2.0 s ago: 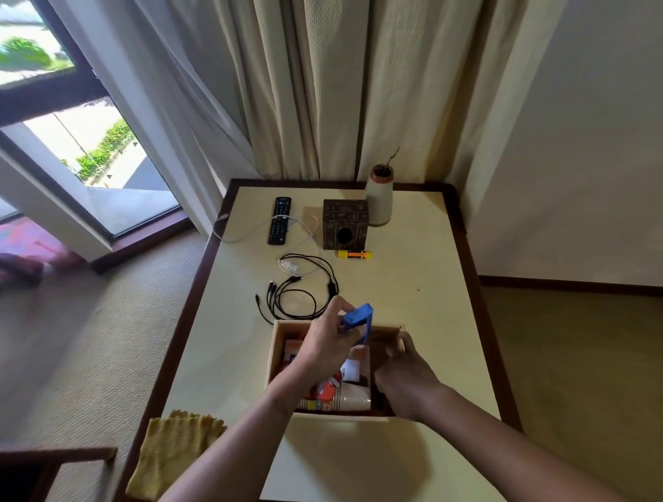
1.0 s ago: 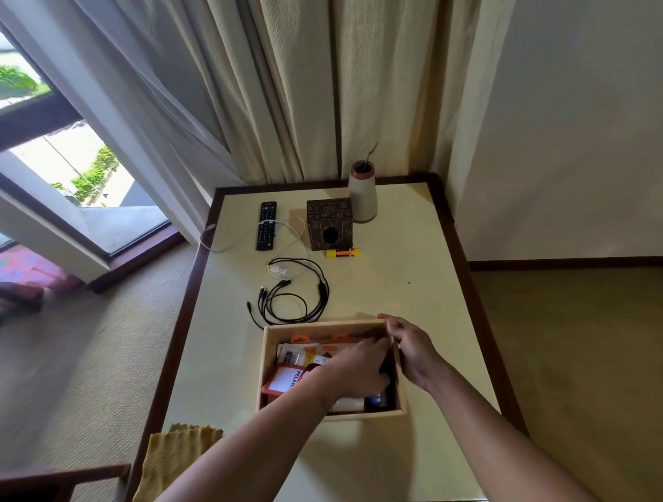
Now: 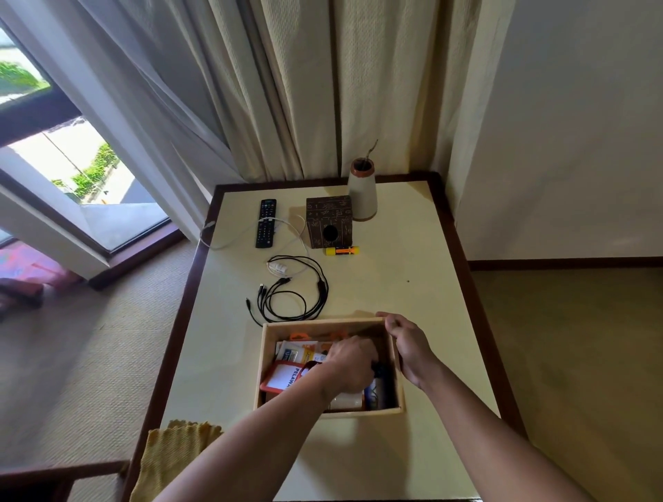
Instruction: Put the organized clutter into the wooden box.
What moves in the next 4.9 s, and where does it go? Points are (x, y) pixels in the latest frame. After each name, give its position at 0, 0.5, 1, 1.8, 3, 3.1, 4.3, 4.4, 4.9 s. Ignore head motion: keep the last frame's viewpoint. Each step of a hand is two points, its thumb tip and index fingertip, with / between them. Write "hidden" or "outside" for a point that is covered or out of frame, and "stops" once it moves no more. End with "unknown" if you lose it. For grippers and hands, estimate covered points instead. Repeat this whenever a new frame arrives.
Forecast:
yellow glue stick: (341, 250) (341, 250) (336, 248) (363, 268) hidden hidden hidden hidden (383, 349)
small translucent white container: (277, 268) (277, 268) (281, 269) (282, 236) hidden hidden hidden hidden hidden
black remote control: (266, 223) (266, 223) (266, 223) (266, 223) (266, 223) (266, 223) (258, 213) (252, 211) (250, 229)
white charging cable: (271, 218) (271, 218) (271, 218) (271, 218) (271, 218) (271, 218) (272, 211) (270, 199) (294, 168)
left hand: (368, 366)/(372, 375) (302, 284)/(313, 281) (269, 263)/(276, 259) (285, 239)/(278, 242) (350, 334)/(362, 333) (333, 317)/(347, 315) (257, 227)/(250, 215) (251, 226)/(243, 206) (242, 247)/(249, 262)
right hand: (390, 320)/(375, 318) (367, 287)/(359, 288) (345, 254)/(343, 244) (361, 266)/(362, 259) (380, 328)/(370, 322) (373, 316)/(366, 311) (283, 223)/(285, 214) (280, 210)/(281, 203) (321, 152)/(318, 153)

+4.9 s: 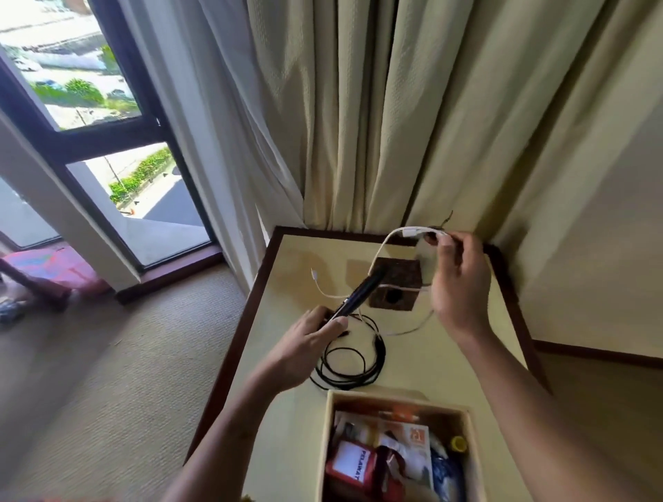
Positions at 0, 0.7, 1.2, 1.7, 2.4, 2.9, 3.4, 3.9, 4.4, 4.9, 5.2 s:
black remote control: (355, 298) (413, 438) (396, 428) (417, 450) (424, 453) (424, 500) stops
white charging cable: (409, 243) (490, 456) (510, 351) (441, 383) (436, 385) (455, 356) (451, 314) (422, 339) (440, 379) (415, 393) (424, 437)
left hand: (345, 316)/(341, 330) (377, 438)/(383, 391) (357, 438)/(359, 385) (372, 443)/(387, 402) (367, 441)/(382, 405) (382, 395)/(394, 384) (400, 327)/(403, 337) (434, 306)/(436, 310) (432, 413)/(435, 454) (436, 322)/(464, 334) (415, 400)/(413, 424)
right hand: (449, 236)/(440, 235) (529, 410)/(519, 415) (571, 329)/(562, 335) (447, 393)/(443, 396) (440, 392)/(435, 394) (469, 366)/(460, 360) (526, 314)/(512, 306) (444, 325)/(432, 319) (448, 367)/(446, 300) (408, 428)/(389, 418) (451, 458)/(436, 467)

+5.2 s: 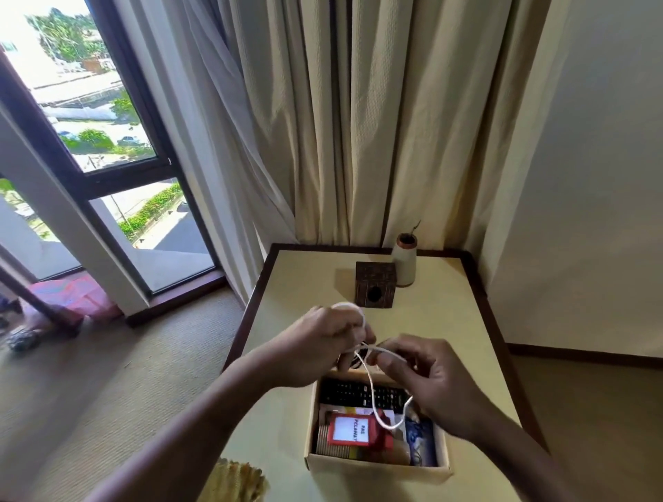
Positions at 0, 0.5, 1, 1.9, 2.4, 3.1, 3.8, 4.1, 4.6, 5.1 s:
white charging cable: (365, 352) (347, 304) (345, 278) (345, 284) (369, 342) (343, 301) (390, 328) (381, 313) (393, 318) (383, 355)
left hand: (358, 328)/(358, 345) (353, 286)/(363, 295) (356, 267)/(352, 285) (361, 289)/(365, 297) (366, 326)/(378, 356) (357, 288)/(361, 306) (382, 310)/(397, 324) (372, 301)/(387, 304) (387, 293)/(390, 303) (379, 330)/(386, 338)
right hand: (377, 355)/(368, 362) (358, 315)/(341, 300) (364, 297)/(350, 308) (340, 342)/(332, 355) (389, 322)/(378, 324) (363, 356)/(347, 353) (393, 295)/(400, 294) (385, 301)/(384, 289) (395, 305)/(407, 276) (397, 345)/(394, 341)

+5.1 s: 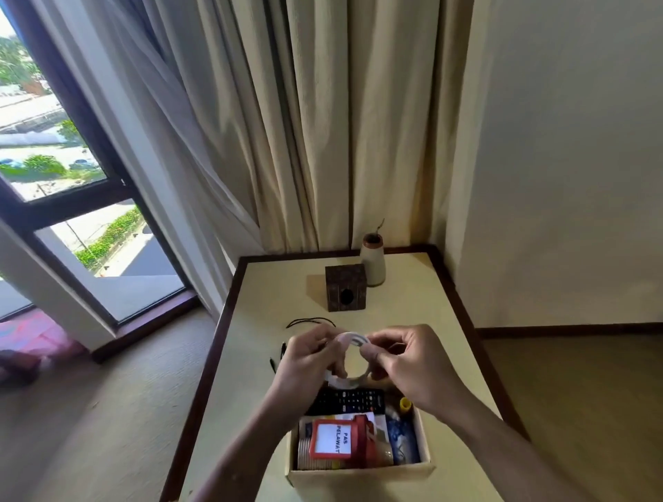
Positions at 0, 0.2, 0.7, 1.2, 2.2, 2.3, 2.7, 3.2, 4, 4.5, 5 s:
white charging cable: (350, 360) (345, 389) (317, 411) (319, 404) stops
black multi-head cable: (306, 333) (306, 333) (306, 333) (299, 344) (327, 333) (334, 327) (367, 235) (348, 231) (334, 262) (330, 272) (323, 230)
left hand: (345, 335)/(352, 343) (300, 373)/(307, 373) (296, 378)/(306, 387) (298, 381)/(304, 389) (304, 363)/(285, 345) (324, 342)/(297, 303) (328, 260)/(323, 278) (319, 242)/(321, 275) (342, 253)/(335, 275) (324, 245)/(339, 262) (338, 227)/(334, 243)
right hand: (363, 348)/(359, 345) (356, 376)/(358, 376) (317, 399)/(331, 410) (344, 344)/(334, 343) (352, 321)/(350, 335) (353, 303)/(349, 315) (395, 240)/(392, 248) (379, 233)/(364, 243) (345, 285)/(352, 279) (361, 255)/(349, 271) (348, 276)/(342, 289)

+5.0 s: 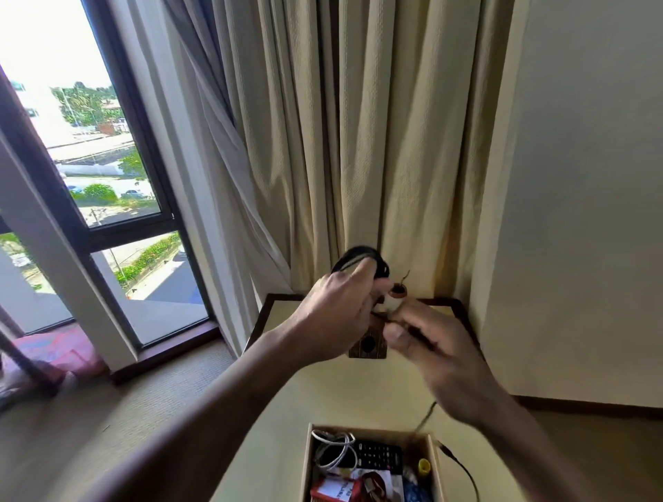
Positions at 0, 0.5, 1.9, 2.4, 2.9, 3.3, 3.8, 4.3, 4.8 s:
black multi-head cable: (366, 285) (384, 317) (374, 346) (383, 350) (359, 331) (368, 331) (373, 362) (382, 376) (383, 368)
left hand: (373, 279)/(368, 293) (367, 287)/(400, 313) (377, 318)/(378, 367) (377, 300)/(387, 352) (325, 289)/(360, 320) (378, 318)/(371, 338) (355, 295)/(388, 343) (367, 340)/(381, 357) (369, 333)/(385, 346)
right hand: (381, 325)/(375, 336) (398, 316)/(389, 333) (403, 326)/(396, 331) (394, 307)/(383, 318) (399, 332)/(388, 324) (355, 384)/(342, 370) (379, 318)/(383, 330) (387, 337)/(397, 345) (379, 346)/(375, 339)

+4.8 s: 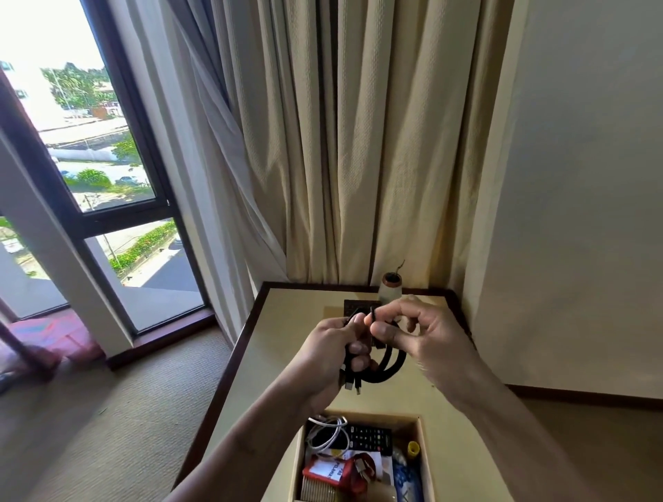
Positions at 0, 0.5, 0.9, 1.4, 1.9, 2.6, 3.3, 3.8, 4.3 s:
black multi-head cable: (374, 350) (369, 349) (369, 354) (369, 348) (377, 343) (373, 363) (382, 338) (401, 403) (415, 464)
left hand: (362, 317)/(377, 330) (368, 316)/(372, 336) (369, 320)/(373, 338) (365, 317)/(369, 338) (371, 318)/(377, 336) (371, 326)/(374, 345) (375, 308)/(390, 321) (384, 375)/(398, 392) (328, 431)/(316, 406)
right hand: (370, 329)/(367, 322) (380, 340)/(407, 321) (399, 324)/(371, 336) (401, 305)/(394, 308) (391, 330)/(382, 324) (390, 320)/(377, 321) (387, 327)/(394, 314) (404, 390)/(404, 369) (426, 450)/(424, 455)

